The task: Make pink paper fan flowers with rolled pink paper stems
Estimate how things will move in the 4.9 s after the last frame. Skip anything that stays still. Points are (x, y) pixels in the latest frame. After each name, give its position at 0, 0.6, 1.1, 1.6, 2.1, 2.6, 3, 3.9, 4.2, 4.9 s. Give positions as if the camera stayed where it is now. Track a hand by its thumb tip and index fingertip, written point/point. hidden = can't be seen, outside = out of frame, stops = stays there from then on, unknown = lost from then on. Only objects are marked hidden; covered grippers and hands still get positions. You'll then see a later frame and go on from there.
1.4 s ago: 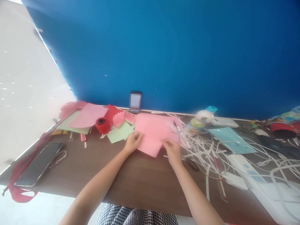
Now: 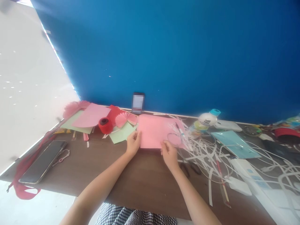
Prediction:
pink paper sheet: (151, 135) (154, 142) (155, 142) (156, 142) (155, 142) (154, 142) (155, 143) (156, 142) (167, 144) (155, 158)
left hand: (140, 132)/(142, 135) (148, 140)/(152, 133) (150, 145)/(155, 145) (150, 145)/(155, 146) (144, 141)/(150, 142) (140, 139)/(147, 140) (148, 146)/(154, 145) (145, 142)/(149, 141) (133, 131)/(137, 129) (149, 141)/(150, 141)
right hand: (161, 142)/(160, 146) (165, 145)/(160, 142) (161, 148)/(157, 144) (161, 149)/(158, 147) (162, 147)/(160, 143) (173, 146)/(169, 146) (160, 149)/(156, 147) (169, 147)/(165, 147) (177, 142)/(175, 141) (159, 147)/(157, 147)

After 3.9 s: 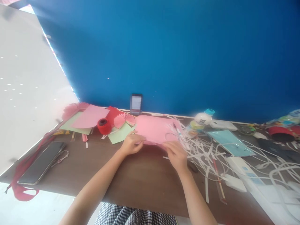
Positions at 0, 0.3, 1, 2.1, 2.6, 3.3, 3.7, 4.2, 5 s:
pink paper sheet: (154, 141) (164, 143) (152, 158) (148, 159) (149, 159) (157, 145) (151, 147) (150, 154) (147, 164)
left hand: (142, 141)/(147, 140) (131, 131)/(135, 129) (147, 141)/(148, 140) (145, 144)/(148, 142) (144, 147)/(148, 148) (138, 136)/(139, 133) (144, 140)/(143, 140) (143, 141)/(144, 142) (145, 143)/(148, 145)
right hand: (166, 146)/(162, 146) (174, 141)/(172, 140) (157, 146)/(155, 147) (154, 147)/(151, 148) (154, 148)/(152, 150) (168, 141)/(166, 140) (155, 148)/(160, 136) (169, 144)/(165, 133) (151, 145)/(149, 145)

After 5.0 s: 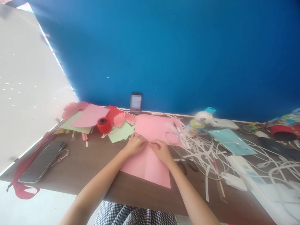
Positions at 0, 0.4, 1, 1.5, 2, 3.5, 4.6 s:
pink paper sheet: (147, 162) (146, 162) (146, 162) (146, 147) (151, 155) (144, 142) (144, 141)
left hand: (145, 142)/(148, 144) (145, 143)/(147, 145) (145, 143)/(147, 144) (139, 140)/(143, 137) (145, 152)/(146, 142) (138, 138)/(139, 131) (138, 138)/(138, 131)
right hand: (151, 144)/(149, 144) (150, 144)/(149, 144) (150, 144)/(149, 145) (151, 142)/(148, 136) (160, 142)/(160, 141) (150, 137)/(149, 130) (150, 138)/(151, 130)

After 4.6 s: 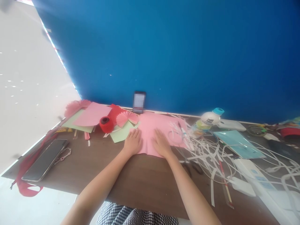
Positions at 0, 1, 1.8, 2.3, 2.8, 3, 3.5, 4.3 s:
pink paper sheet: (147, 141) (153, 137) (151, 143) (150, 138) (148, 138) (147, 138) (147, 135) (147, 135)
pink paper half sheet: hidden (139, 138) (131, 133) stops
left hand: (141, 138)/(141, 130) (137, 138)/(140, 132) (143, 136)/(143, 132) (139, 134)/(141, 131) (142, 139)/(142, 140) (141, 138)/(140, 139) (138, 136)/(137, 137) (137, 134)/(133, 136)
right hand: (153, 138)/(154, 130) (153, 139)/(154, 132) (151, 141)/(151, 132) (149, 142)/(148, 140) (155, 140)/(152, 141) (155, 140)/(154, 141) (155, 138)/(156, 141) (154, 137)/(158, 142)

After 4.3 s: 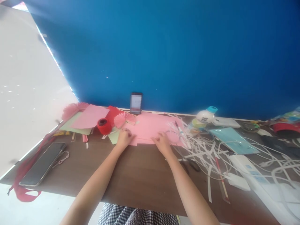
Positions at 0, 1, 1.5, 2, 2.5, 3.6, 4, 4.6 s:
left hand: (135, 135)/(132, 137) (135, 135)/(135, 133) (136, 134)/(133, 136) (138, 133)/(136, 130) stops
right hand: (152, 137)/(156, 142) (151, 136)/(153, 138) (156, 134)/(157, 137) (157, 134)/(158, 135) (157, 134)/(157, 130) stops

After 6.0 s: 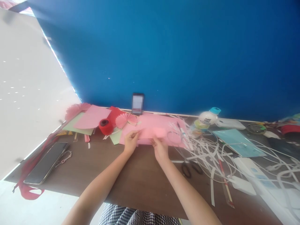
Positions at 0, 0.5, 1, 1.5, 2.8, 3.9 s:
left hand: (140, 133)/(140, 132) (138, 132)/(139, 131) (135, 129)/(135, 128) (142, 134)/(142, 134) (137, 134)/(137, 129) (139, 135)/(140, 135)
right hand: (154, 135)/(155, 137) (157, 134)/(158, 137) (159, 133)/(159, 135) (155, 135)/(155, 136) (160, 134)/(161, 132) (160, 136)/(160, 135)

